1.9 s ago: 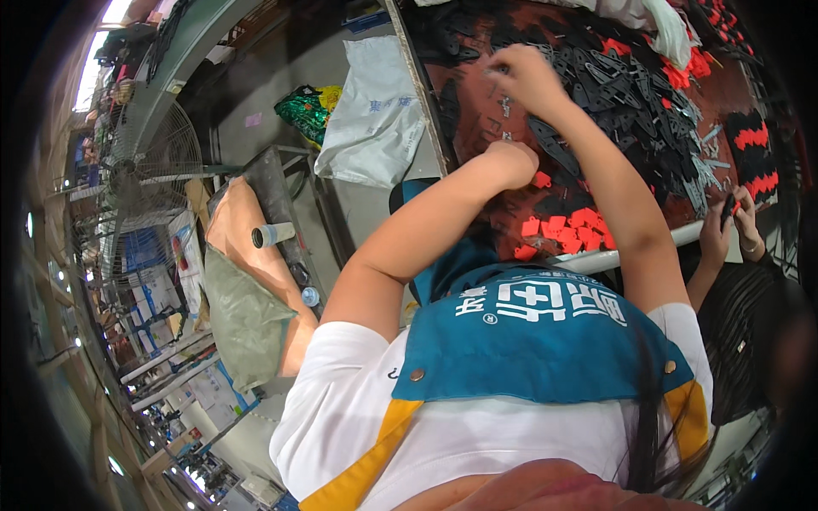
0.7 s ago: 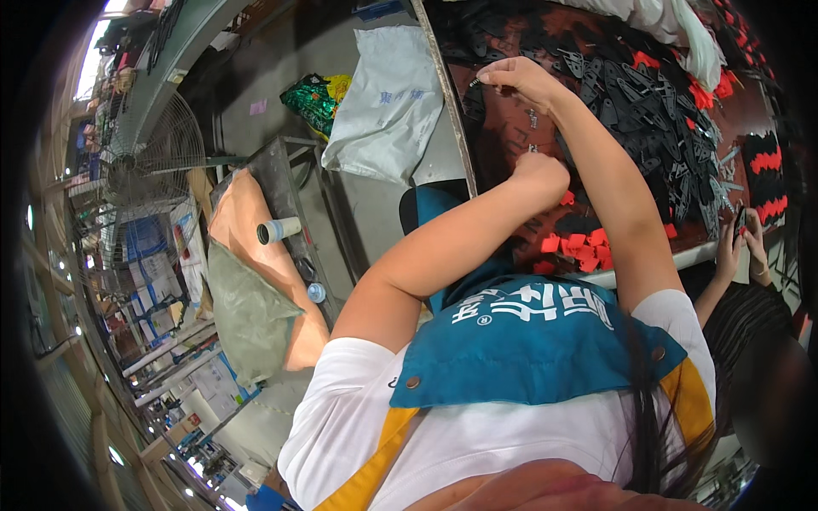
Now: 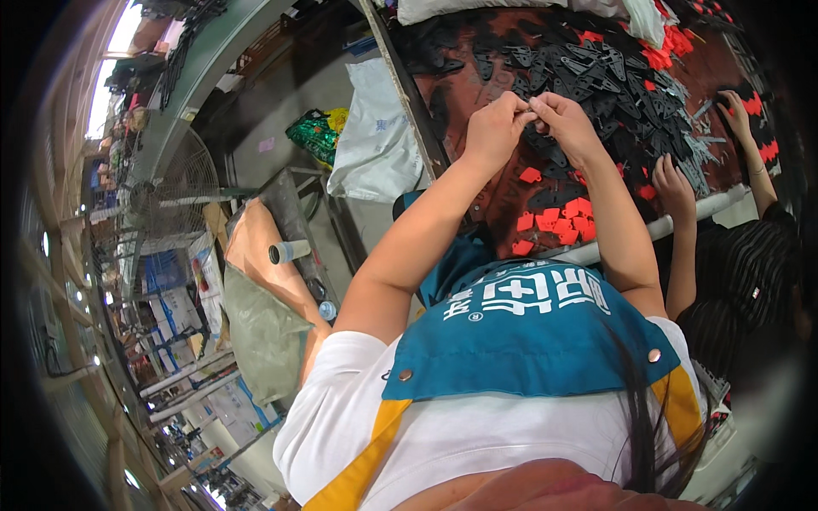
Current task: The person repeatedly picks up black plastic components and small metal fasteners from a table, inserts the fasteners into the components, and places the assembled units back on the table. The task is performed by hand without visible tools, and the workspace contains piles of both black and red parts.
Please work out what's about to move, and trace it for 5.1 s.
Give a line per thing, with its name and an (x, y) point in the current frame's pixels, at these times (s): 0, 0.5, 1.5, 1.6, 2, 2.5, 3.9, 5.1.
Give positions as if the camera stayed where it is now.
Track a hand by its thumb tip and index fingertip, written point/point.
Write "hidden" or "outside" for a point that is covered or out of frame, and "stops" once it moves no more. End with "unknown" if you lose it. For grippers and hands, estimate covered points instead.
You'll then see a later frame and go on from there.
small metal spring fastener: (529, 106) (584, 131) (536, 145) (539, 146) (546, 144) hidden hidden hidden
left hand: (531, 115)/(521, 107) (457, 102)/(437, 89) (525, 129)/(533, 127) (528, 131)/(536, 131) (541, 136)/(546, 141) (488, 65)/(482, 59) (532, 77)/(530, 81) (531, 63)/(534, 70)
right hand: (535, 100)/(532, 111) (588, 127)/(582, 135) (547, 147)/(541, 142) (549, 147)/(543, 142) (550, 142)/(548, 149) (565, 95)/(573, 90) (545, 73)/(547, 70) (547, 68)/(546, 68)

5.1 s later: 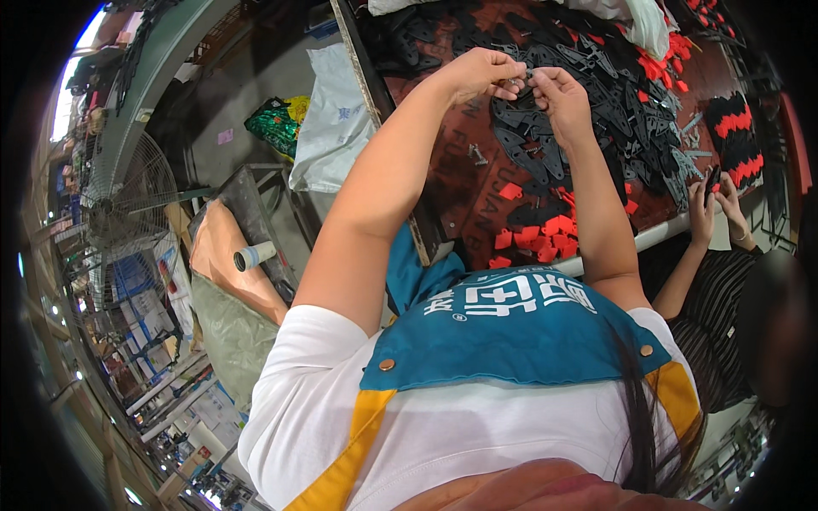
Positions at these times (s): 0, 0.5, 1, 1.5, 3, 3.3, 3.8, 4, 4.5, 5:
black plastic clip piece: hidden hidden hidden hidden (521, 109) (522, 109) (535, 110) (582, 91) hidden hidden
black plastic clip piece: hidden hidden hidden hidden hidden hidden hidden hidden (461, 45) (522, 81)
small metal spring fastener: (529, 73) (524, 77) (529, 74) (528, 84) (538, 113) (537, 115) (548, 118) hidden hidden hidden
small metal spring fastener: hidden hidden hidden hidden hidden hidden hidden hidden (583, 118) (532, 90)
left hand: (521, 69)/(523, 75) (519, 77)/(528, 72) (525, 64)/(527, 68) (530, 102)/(519, 97) (521, 91)/(513, 114) (522, 91)/(515, 114) (538, 99)/(526, 110) (518, 69)/(509, 76) (473, 40)/(456, 36) (524, 74)/(527, 72)
right hand: (537, 76)/(536, 75) (533, 74)/(524, 84) (538, 80)/(537, 83) (532, 84)/(529, 86) (549, 123)/(545, 121) (548, 127)/(545, 123) (558, 118)/(549, 124) (595, 106)/(586, 108) (591, 115)/(585, 117) (542, 95)/(535, 87)

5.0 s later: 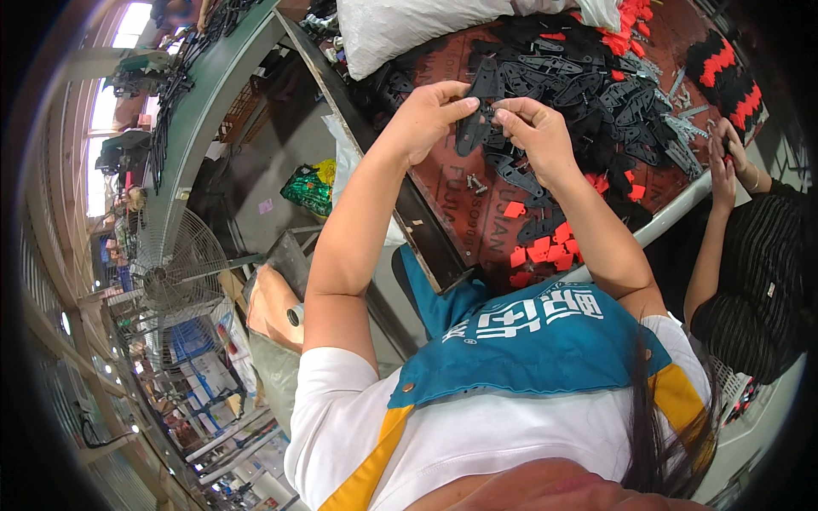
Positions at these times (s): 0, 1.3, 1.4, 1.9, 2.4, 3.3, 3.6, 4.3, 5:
black plastic clip piece: hidden hidden hidden hidden (448, 152) (467, 183) (465, 180) (484, 191) hidden
flat grey metal strip: hidden hidden hidden (447, 100) (445, 106) (439, 125) stops
small metal spring fastener: hidden (549, 104) (543, 107) (521, 128) (508, 157) (500, 192) (498, 185) hidden hidden
left hand: (477, 101)/(483, 97) (417, 68)/(413, 58) (415, 66)/(411, 58) (447, 132)/(437, 117) (462, 133)/(477, 136) (493, 193)/(479, 181) (490, 189)/(478, 179) (474, 180)/(492, 188) (441, 140)/(413, 125)
right hand: (501, 113)/(495, 109) (561, 105)/(549, 104) (555, 107)/(543, 107) (528, 137)/(522, 130) (526, 155)/(516, 151) (509, 188)/(505, 182) (516, 183)/(505, 175) (499, 190)/(501, 193) (563, 149)/(562, 138)

